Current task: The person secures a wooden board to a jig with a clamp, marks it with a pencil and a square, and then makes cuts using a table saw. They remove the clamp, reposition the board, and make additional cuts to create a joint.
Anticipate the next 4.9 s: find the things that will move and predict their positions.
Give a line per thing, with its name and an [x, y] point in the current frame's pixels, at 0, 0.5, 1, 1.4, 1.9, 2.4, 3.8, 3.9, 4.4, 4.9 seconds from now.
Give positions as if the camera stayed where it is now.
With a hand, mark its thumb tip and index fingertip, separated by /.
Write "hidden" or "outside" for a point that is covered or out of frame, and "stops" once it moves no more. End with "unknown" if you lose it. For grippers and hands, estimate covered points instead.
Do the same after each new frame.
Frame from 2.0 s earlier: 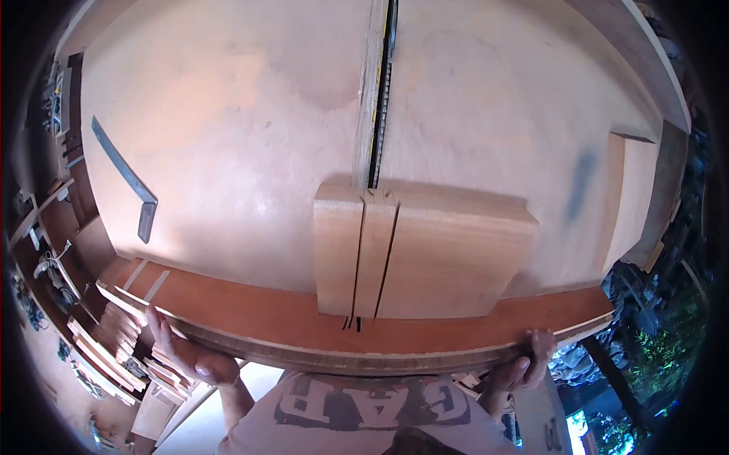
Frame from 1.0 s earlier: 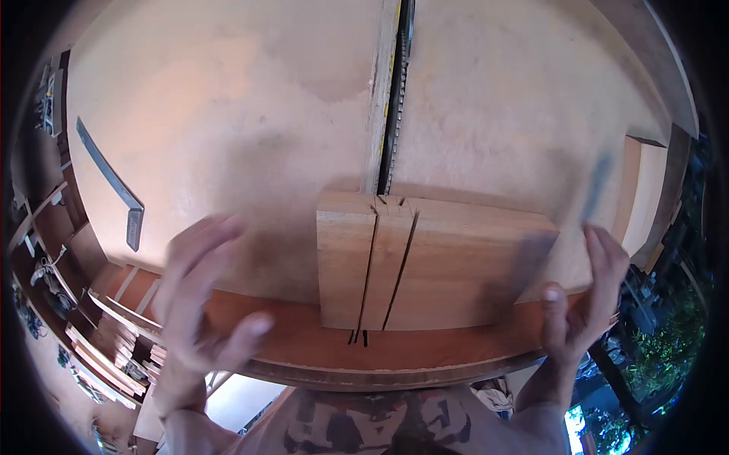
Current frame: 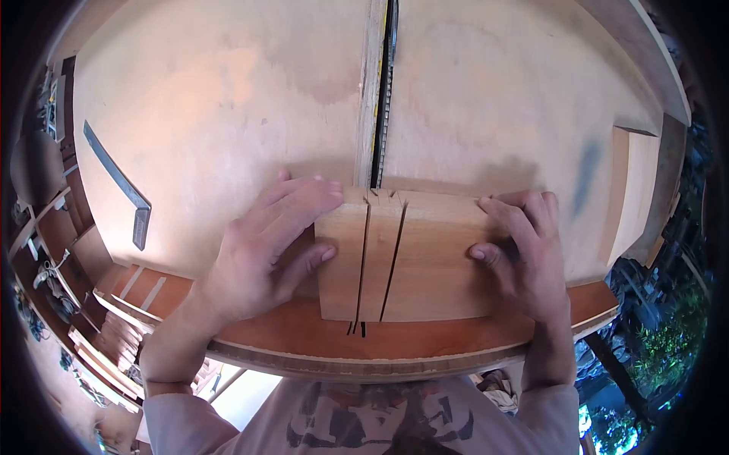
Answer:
left hand: [321, 255]/[337, 199] [321, 250]/[334, 196] [321, 251]/[334, 198] [320, 257]/[331, 200] [319, 368]/[324, 344] [321, 376]/[310, 322] [324, 258]/[330, 194] [323, 259]/[329, 194] [315, 262]/[328, 196] [314, 262]/[325, 197]
right hand: [478, 249]/[487, 205] [474, 252]/[484, 209] [473, 253]/[482, 199] [471, 253]/[477, 201] [476, 252]/[484, 203] [472, 252]/[479, 203] [464, 254]/[469, 203] stops

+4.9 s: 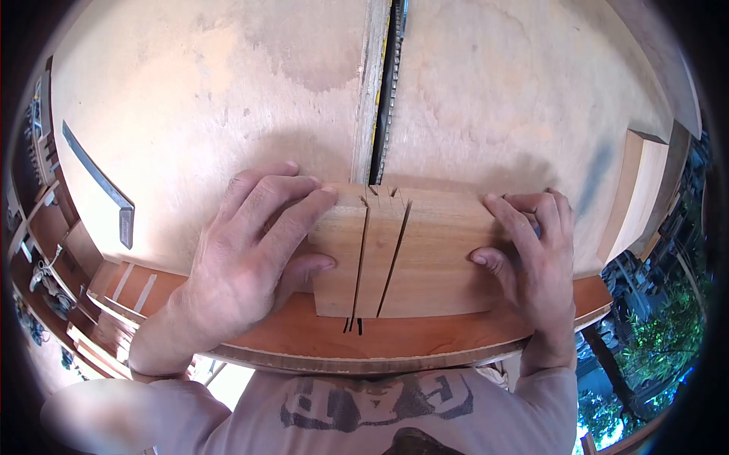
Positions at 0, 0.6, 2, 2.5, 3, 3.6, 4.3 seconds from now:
plywood crosscut sled: [369, 159] [369, 159] [369, 159] [377, 159] [352, 197] [378, 212] [383, 209]
left hand: [315, 265]/[327, 195] [312, 268]/[325, 197] [311, 366]/[279, 334] [281, 357]/[277, 360] [250, 366]/[232, 359] [254, 222]/[266, 211] [261, 203]/[271, 196]
right hand: [476, 258]/[494, 197] [478, 255]/[491, 200] [445, 383]/[466, 342] [456, 359]/[467, 342] [449, 366]/[450, 349] [447, 365]/[449, 351] [446, 369]/[454, 360]

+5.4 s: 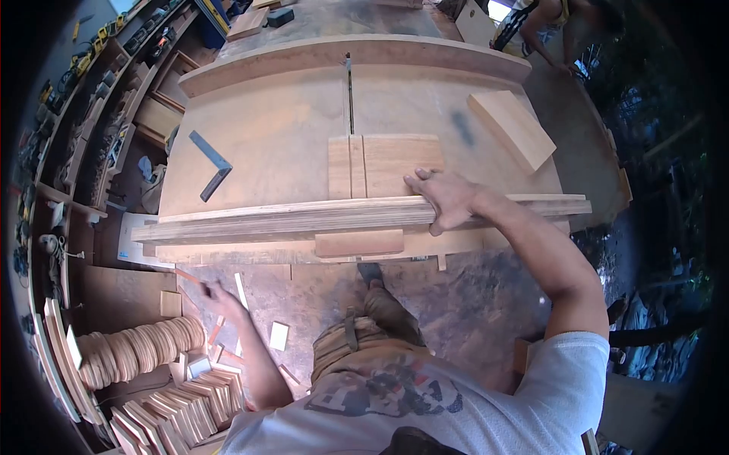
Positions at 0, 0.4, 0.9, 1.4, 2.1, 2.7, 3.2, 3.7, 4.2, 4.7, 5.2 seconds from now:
left hand: [219, 277]/[212, 275] [274, 256]/[285, 248] [287, 247]/[296, 238] [287, 247]/[296, 237] [217, 294]/[212, 294] [233, 166]/[221, 153] [224, 172]/[222, 162] [225, 170]/[223, 160] [235, 156]/[229, 146] [269, 182]/[256, 180] [268, 187]/[259, 190]
right hand: [440, 227]/[414, 175] [439, 229]/[412, 176] [440, 229]/[414, 176] [439, 227]/[412, 175] [433, 226]/[414, 178] [436, 208]/[423, 182] [416, 185]/[419, 177] [419, 192]/[418, 177] [416, 186]/[416, 172] [428, 200]/[418, 174] [435, 210]/[419, 186]

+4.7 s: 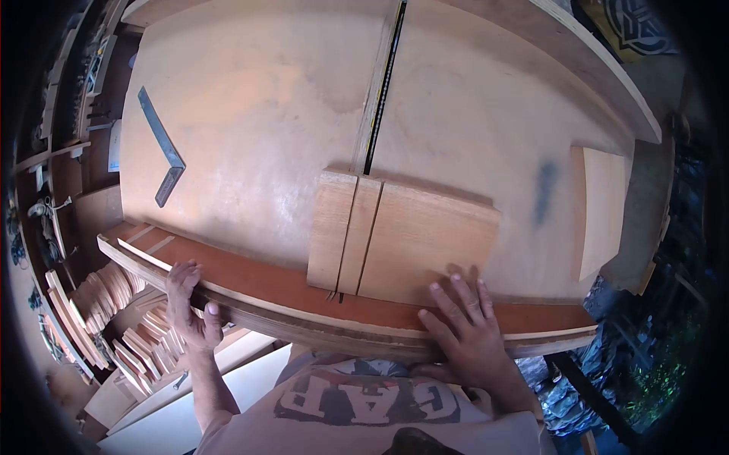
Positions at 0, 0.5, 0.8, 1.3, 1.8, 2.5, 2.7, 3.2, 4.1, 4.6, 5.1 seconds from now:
plywood crosscut sled: [367, 157] [365, 149] [367, 152] [367, 158] [366, 149] [363, 149] [362, 146] [361, 140] [362, 157] stops
left hand: [216, 298]/[200, 269] [217, 302]/[209, 274] [211, 297]/[208, 267] [213, 291]/[207, 265] [208, 298]/[206, 269] [190, 311]/[192, 268] [190, 325]/[181, 275] [193, 320]/[190, 269] [314, 243]/[312, 208] [314, 247]/[311, 218] [313, 248]/[311, 218]
right hand: [421, 358]/[433, 313] [429, 350]/[429, 312] [425, 344]/[428, 307] [421, 340]/[428, 308] [419, 344]/[426, 310] [419, 345]/[426, 309] [417, 341]/[426, 305] [418, 346]/[424, 305] [455, 260]/[502, 207] [453, 258]/[497, 205] [452, 257]/[497, 204]

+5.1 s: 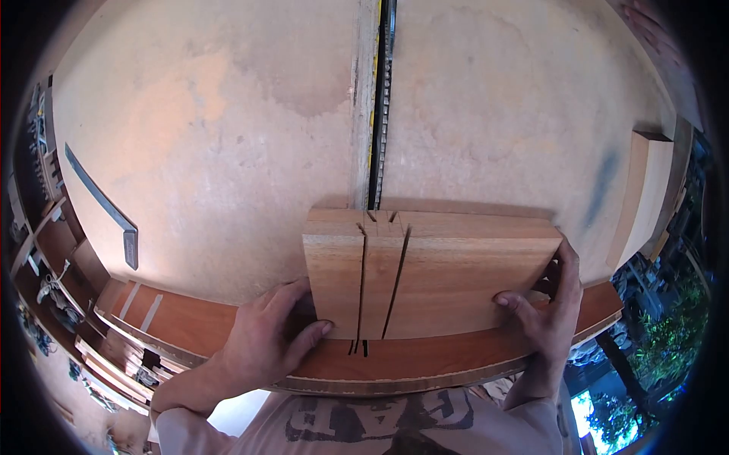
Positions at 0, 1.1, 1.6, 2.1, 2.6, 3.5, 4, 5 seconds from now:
wooden board with saw kerfs: [427, 274] [418, 273] [419, 274] [420, 274] [419, 274] [420, 274] [419, 275] [442, 301]
left hand: [328, 329]/[315, 289] [317, 327]/[305, 287] [317, 328]/[306, 287] [318, 328]/[306, 286] [319, 328]/[307, 285] [317, 328]/[304, 278] [317, 326]/[306, 278] [338, 341]/[277, 267]
right hand: [496, 297]/[553, 229] [487, 298]/[547, 229] [491, 298]/[550, 227] [491, 299]/[551, 228] [491, 298]/[552, 227] [491, 299]/[551, 227] [492, 297]/[551, 228] [648, 226]/[664, 200]

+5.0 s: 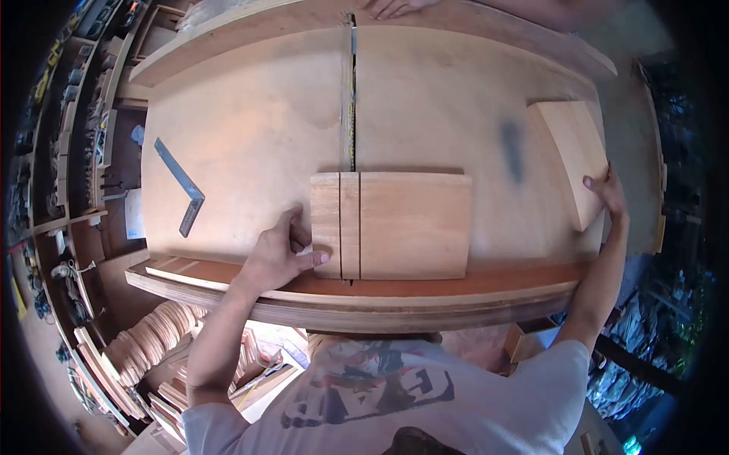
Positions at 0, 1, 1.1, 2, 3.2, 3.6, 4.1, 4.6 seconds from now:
plain thick wooden block: [572, 159] [586, 146] [522, 127] [168, 261] [194, 256] [217, 245] [232, 269] [238, 275]
metal try square: [188, 184] [188, 184] [188, 184] [145, 200] [162, 197] stops
left hand: [326, 255]/[297, 210] [303, 258]/[258, 194] [261, 268]/[207, 199] [147, 228]/[145, 218] [140, 271]/[146, 227] [171, 283]/[167, 252] [183, 293]/[181, 256] [182, 296]/[184, 256]
right hand: [585, 179]/[603, 160] [612, 237]/[645, 218] [593, 286]/[645, 241] [174, 310]/[169, 287] [200, 304]/[201, 272] [258, 315]/[260, 271] [424, 199]/[451, 158] [429, 207]/[446, 160]

